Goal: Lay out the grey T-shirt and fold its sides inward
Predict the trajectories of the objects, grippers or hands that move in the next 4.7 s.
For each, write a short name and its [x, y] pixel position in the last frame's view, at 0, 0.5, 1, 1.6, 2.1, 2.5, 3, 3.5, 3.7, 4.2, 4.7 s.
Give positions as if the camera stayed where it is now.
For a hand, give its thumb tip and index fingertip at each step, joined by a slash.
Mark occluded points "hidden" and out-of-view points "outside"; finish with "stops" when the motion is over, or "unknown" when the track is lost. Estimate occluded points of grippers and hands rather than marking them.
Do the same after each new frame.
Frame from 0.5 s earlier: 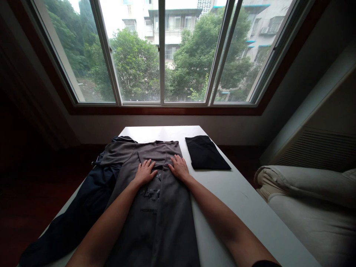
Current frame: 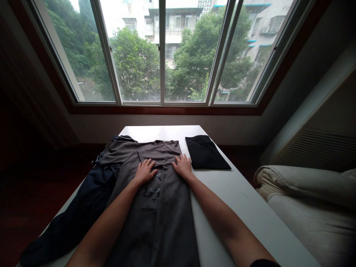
right hand: [173, 163]/[176, 157] [169, 165]/[170, 159] [171, 164]/[171, 158] [174, 162]/[175, 157] [167, 167]/[166, 161] [164, 170]/[162, 162] [166, 168]/[165, 161] stops

